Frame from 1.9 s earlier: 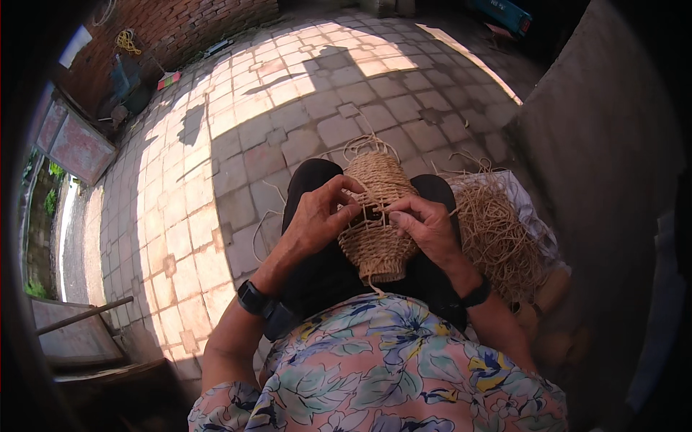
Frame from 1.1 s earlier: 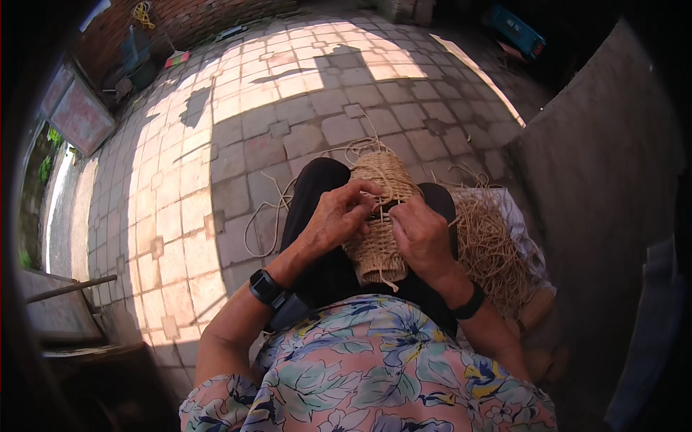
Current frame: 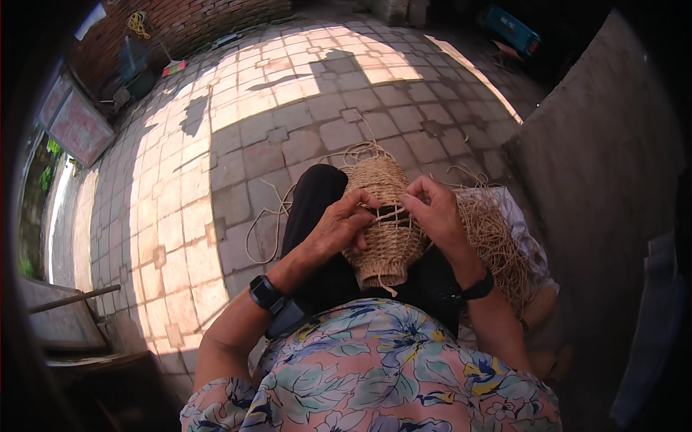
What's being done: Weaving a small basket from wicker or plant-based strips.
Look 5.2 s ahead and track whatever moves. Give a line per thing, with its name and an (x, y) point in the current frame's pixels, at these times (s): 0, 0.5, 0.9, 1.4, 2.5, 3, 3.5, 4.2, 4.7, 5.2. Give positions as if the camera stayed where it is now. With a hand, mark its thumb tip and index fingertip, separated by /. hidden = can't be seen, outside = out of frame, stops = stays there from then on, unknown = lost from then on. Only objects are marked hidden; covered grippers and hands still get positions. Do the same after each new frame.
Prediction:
woven wicker basket: (382, 220) (387, 220) (385, 220) (382, 221) (382, 221) (388, 221) (392, 223) (389, 221) (380, 222) (376, 207)
twisted weaving strand: (394, 213) (417, 214) (379, 168) (355, 202) (381, 220) (415, 215) (414, 215) (444, 223) (424, 224) (436, 243)
left hand: (372, 217)/(377, 209) (380, 222)/(380, 219) (377, 223)/(370, 215) (376, 224)/(369, 217) (373, 223)/(372, 217) (376, 225)/(374, 214) (369, 206)/(374, 187) (353, 211)/(351, 199) (346, 213)/(343, 203) (325, 206)/(317, 195)
right hand: (404, 198)/(409, 202) (420, 210)/(423, 212) (392, 193)/(396, 191) (388, 213)/(391, 204) (396, 224)/(399, 211) (428, 215)/(431, 208) (433, 214)/(437, 210) (466, 214)/(457, 212) (431, 232)/(441, 232) (463, 261)/(460, 275)

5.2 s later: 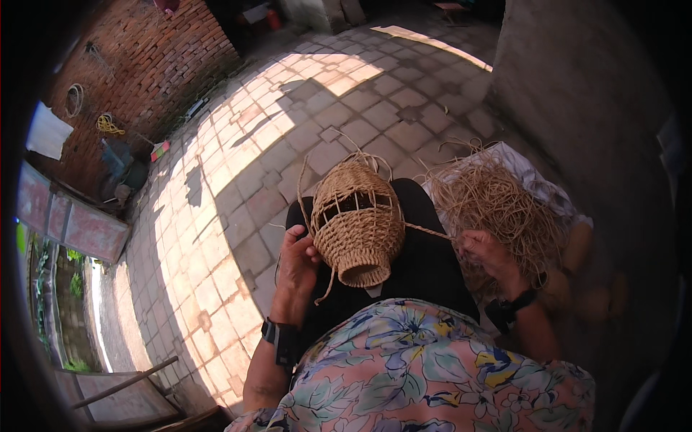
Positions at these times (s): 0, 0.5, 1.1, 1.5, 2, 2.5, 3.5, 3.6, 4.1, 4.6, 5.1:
twisted weaving strand: (428, 231) (431, 234) (374, 208) (388, 208) (352, 198) (359, 222) (410, 205) (408, 203) (398, 220) (406, 219) (410, 211)
left hand: (310, 236)/(301, 228) (312, 231)/(299, 225) (342, 235)/(334, 231) (348, 233)/(342, 233) (357, 236)/(348, 240) (358, 234)/(348, 240) (366, 230)/(368, 216) (366, 230)/(368, 216) (374, 233)/(372, 220) (349, 237)/(350, 236) (374, 231)/(376, 222)
right hand: (461, 239)/(464, 254) (474, 233)/(477, 232) (385, 215)/(374, 219) (388, 207)/(379, 215) (363, 223)/(368, 218) (374, 224)/(374, 214) (398, 218)/(402, 223) (393, 221)/(401, 225) (395, 227)/(402, 228) (405, 226)/(407, 235) (400, 222)/(413, 223)

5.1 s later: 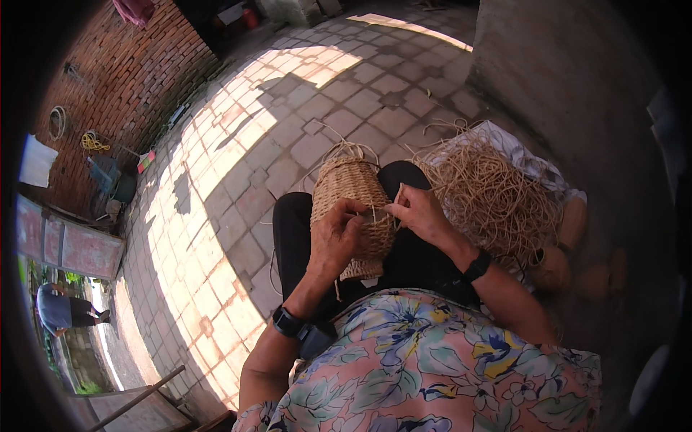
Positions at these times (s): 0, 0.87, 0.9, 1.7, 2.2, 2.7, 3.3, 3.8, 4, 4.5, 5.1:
woven wicker basket: (351, 214) (354, 219) (353, 217) (358, 210) (355, 218) (355, 216) (343, 199) stops
twisted weaving strand: (396, 198) (364, 208) (363, 208) (393, 220) (385, 205) (391, 202) (379, 224) (369, 217) (410, 202) (375, 210) (399, 228)
left hand: (360, 221)/(362, 212) (326, 225)/(321, 219) (325, 227)/(321, 220) (331, 212)/(332, 203) (331, 220)/(336, 221) (335, 223)/(342, 226) (353, 229)/(357, 226) (349, 233)/(354, 232) (345, 233)/(351, 233) (340, 233)/(344, 234) (338, 234)/(344, 236)
right hand: (387, 210)/(400, 209) (368, 211)/(377, 217) (368, 212)/(376, 218) (406, 216)/(402, 235) (402, 195)/(393, 198) (438, 174)/(425, 171) (371, 202)/(381, 200) (383, 203)/(393, 209) (433, 194)/(440, 197) (392, 212)/(395, 210) (387, 203)/(394, 206)

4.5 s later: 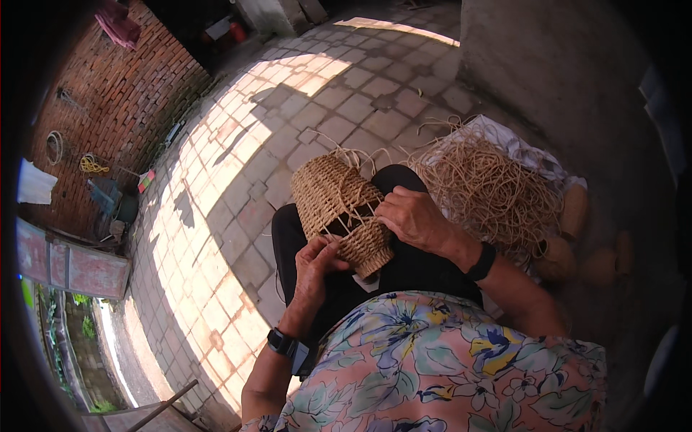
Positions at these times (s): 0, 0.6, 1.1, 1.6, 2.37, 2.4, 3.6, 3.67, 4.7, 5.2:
twisted weaving strand: (368, 218) (394, 234) (395, 207) (378, 212) (413, 205) (413, 205) (402, 207) (410, 205) (381, 213) (403, 215)
left hand: (335, 243)/(340, 243) (333, 244)/(339, 245) (320, 244)/(326, 250) (319, 241)/(322, 250) (319, 245)/(323, 255) (320, 245)/(324, 254) (318, 242)/(322, 251) (316, 242)/(322, 251) (349, 221)/(352, 212) (351, 232)/(355, 232)
right hand: (385, 218)/(388, 217) (380, 210)/(387, 211) (409, 202)/(417, 208) (389, 215)/(395, 207) (463, 196)/(466, 194) (476, 192)/(478, 190) (418, 203)/(423, 202) (460, 193)/(465, 193) (388, 195)/(397, 191) (431, 157)/(425, 160)

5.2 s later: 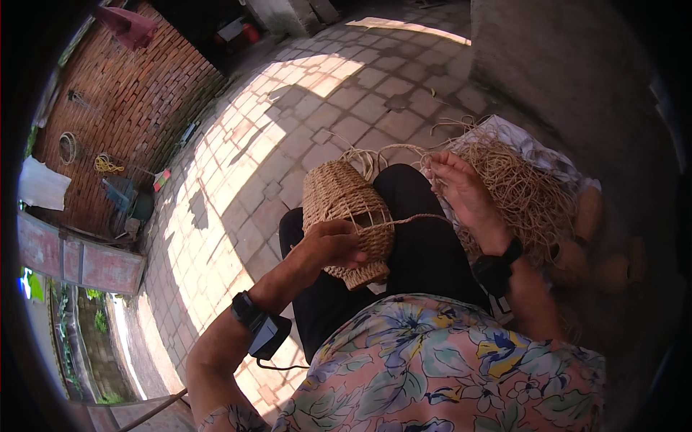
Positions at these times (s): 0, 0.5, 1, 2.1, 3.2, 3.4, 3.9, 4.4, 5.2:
woven wicker basket: (347, 221) (349, 215) (355, 216) (355, 221) (354, 221) (355, 220) (355, 220) (351, 220) (360, 212)
twisted weaving strand: (408, 219) (386, 226) (392, 206) (422, 200) (426, 216) (393, 222) (429, 215) (389, 205) (386, 205)
left hand: (355, 236)/(360, 235) (361, 259)/(366, 246) (344, 246)/(352, 246) (325, 245)/(332, 247) (323, 244)/(327, 249) (324, 243)/(329, 248) (324, 244)/(329, 248) (363, 220)/(367, 204) (346, 237)/(351, 234)
right hand: (436, 161)/(430, 164) (384, 223)/(392, 223) (405, 189)/(405, 192) (504, 167)/(506, 173) (480, 174)/(479, 164) (416, 218)/(415, 218) (510, 189)/(516, 193) (415, 197)/(402, 205) (421, 181)/(422, 183)

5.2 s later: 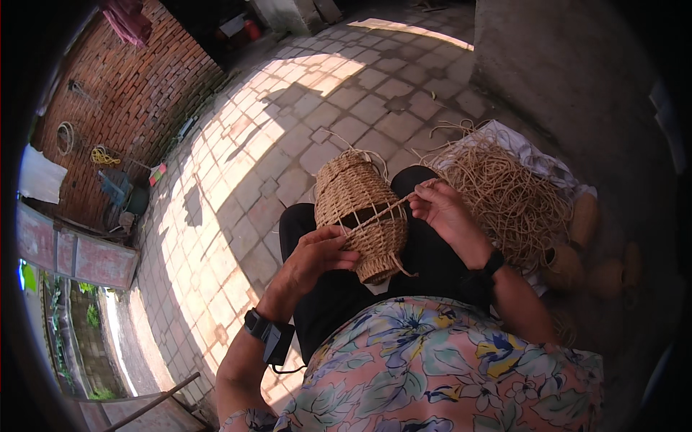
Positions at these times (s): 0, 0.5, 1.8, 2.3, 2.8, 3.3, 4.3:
twisted weaving strand: (387, 210) (373, 240) (389, 218) (387, 215) (410, 208) (382, 215) (415, 204)
left hand: (346, 240)/(351, 237) (355, 251)/(359, 244) (379, 234)/(379, 216) (379, 233)/(378, 216) (344, 232)/(341, 222) (337, 204)/(330, 195) (234, 233)/(229, 229)
right hand: (423, 187)/(423, 188) (374, 219)/(386, 214) (386, 207)/(395, 203) (387, 211)/(394, 204) (430, 204)/(438, 207) (392, 218)/(396, 211) (461, 181)/(461, 169)

